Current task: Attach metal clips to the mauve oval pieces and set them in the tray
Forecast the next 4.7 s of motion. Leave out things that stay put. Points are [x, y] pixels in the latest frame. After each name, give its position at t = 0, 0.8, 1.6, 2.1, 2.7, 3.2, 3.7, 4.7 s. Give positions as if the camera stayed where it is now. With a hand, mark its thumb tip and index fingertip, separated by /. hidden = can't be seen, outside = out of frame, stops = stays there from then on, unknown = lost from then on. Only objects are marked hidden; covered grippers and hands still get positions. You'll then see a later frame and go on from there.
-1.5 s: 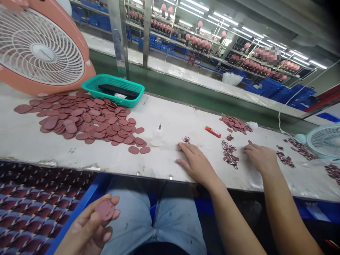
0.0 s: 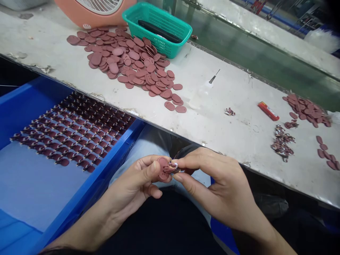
mauve oval piece: [163, 169] [164, 166] [164, 170] [164, 188] [165, 182] [162, 165] [162, 165] [157, 158]
small metal clip: [173, 167] [172, 166] [169, 178] [173, 215] [172, 207] [168, 168] [167, 167] [163, 159]
left hand: [163, 160]/[169, 166] [165, 156]/[171, 163] [167, 165]/[167, 172] [171, 203]/[170, 179] [165, 192]/[169, 174] [162, 158]/[165, 165] [162, 156]/[163, 163] [148, 147]/[168, 150]
right hand: [177, 175]/[172, 168] [178, 172]/[172, 170] [177, 182]/[169, 180] [183, 211]/[173, 213] [180, 197]/[169, 199] [175, 175]/[167, 161] [170, 170]/[166, 171] [169, 162]/[159, 160]

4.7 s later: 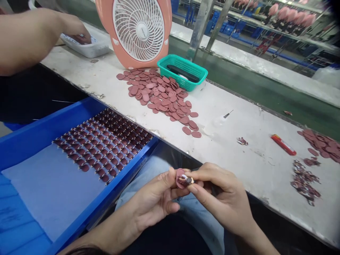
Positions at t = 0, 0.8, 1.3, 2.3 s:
mauve oval piece: [181, 178] [149, 158] [84, 177] hidden
small metal clip: [186, 180] [140, 161] [78, 175] hidden
left hand: [176, 167]/[188, 172] [141, 162]/[139, 166] [84, 174]/[80, 177] [127, 147]/[125, 139]
right hand: [191, 183]/[185, 180] [160, 174]/[151, 164] [180, 176]/[175, 167] [209, 136]/[233, 122]

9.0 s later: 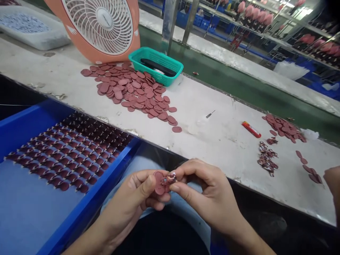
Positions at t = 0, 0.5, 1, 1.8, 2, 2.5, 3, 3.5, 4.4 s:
mauve oval piece: [159, 183] [159, 182] [158, 181] [157, 199] [156, 204] [155, 197] [155, 188] [158, 184] [155, 191]
small metal clip: [169, 178] [165, 181] [163, 184] [163, 225] [161, 234] [159, 219] [155, 185] [160, 187] [155, 207]
left hand: [159, 174]/[165, 185] [162, 174]/[168, 183] [161, 172]/[164, 182] [162, 202]/[167, 195] [159, 218]/[169, 204] [157, 198]/[167, 194] [158, 180]/[162, 194] [157, 176]/[164, 189] [158, 188]/[158, 206]
right hand: [169, 185]/[171, 181] [169, 188]/[169, 186] [168, 188]/[166, 189] [171, 225]/[160, 232] unknown

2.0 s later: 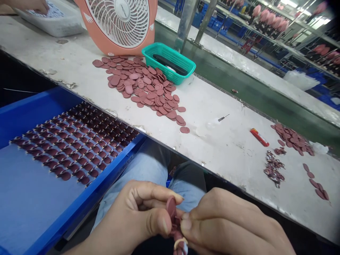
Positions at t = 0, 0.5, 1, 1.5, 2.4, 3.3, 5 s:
mauve oval piece: [171, 207] [169, 200] [166, 189] [168, 185] [166, 192] [168, 184] hidden
small metal clip: [179, 241] [175, 223] [169, 186] [173, 189] [169, 210] [173, 193] hidden
left hand: [179, 224]/[183, 208] [173, 201]/[180, 196] [170, 181]/[172, 195] [169, 177]/[174, 191] [172, 190]/[169, 208] [174, 180]/[176, 187] unknown

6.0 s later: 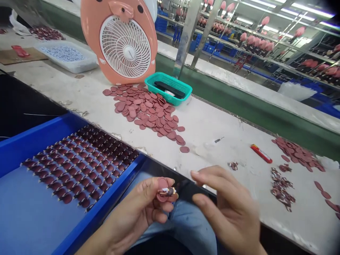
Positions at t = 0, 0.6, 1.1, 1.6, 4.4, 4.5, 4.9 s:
mauve oval piece: [162, 188] [168, 208] [162, 212] [138, 182] hidden hidden hidden
small metal clip: [168, 192] [173, 216] [168, 220] [130, 194] hidden hidden hidden
small metal clip: hidden hidden hidden hidden [228, 126] [227, 137] [229, 159]
left hand: [163, 177]/[171, 184] [173, 204]/[175, 210] [160, 200]/[173, 209] [136, 199]/[131, 199] [151, 166]/[160, 143] [153, 130]/[154, 113] [148, 110]/[145, 101]
right hand: [198, 194]/[194, 176] [177, 222]/[169, 213] [172, 227]/[164, 216] [143, 194]/[132, 187] [225, 124]/[226, 125] [223, 135]/[225, 136] [227, 158]/[225, 157]

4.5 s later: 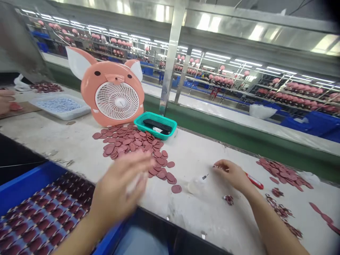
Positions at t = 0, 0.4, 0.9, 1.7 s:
small metal clip: [218, 167] [225, 193] [226, 204] [233, 216]
clear needle-tip glue bottle: [197, 184] [197, 184] [197, 184] [222, 213]
left hand: [144, 174]/[145, 155] [140, 149]/[137, 140] [157, 162]/[152, 150] [181, 231]/[186, 232]
right hand: [214, 166]/[216, 166] [223, 193]/[221, 192] [225, 203]/[221, 201] [207, 216]/[205, 217]

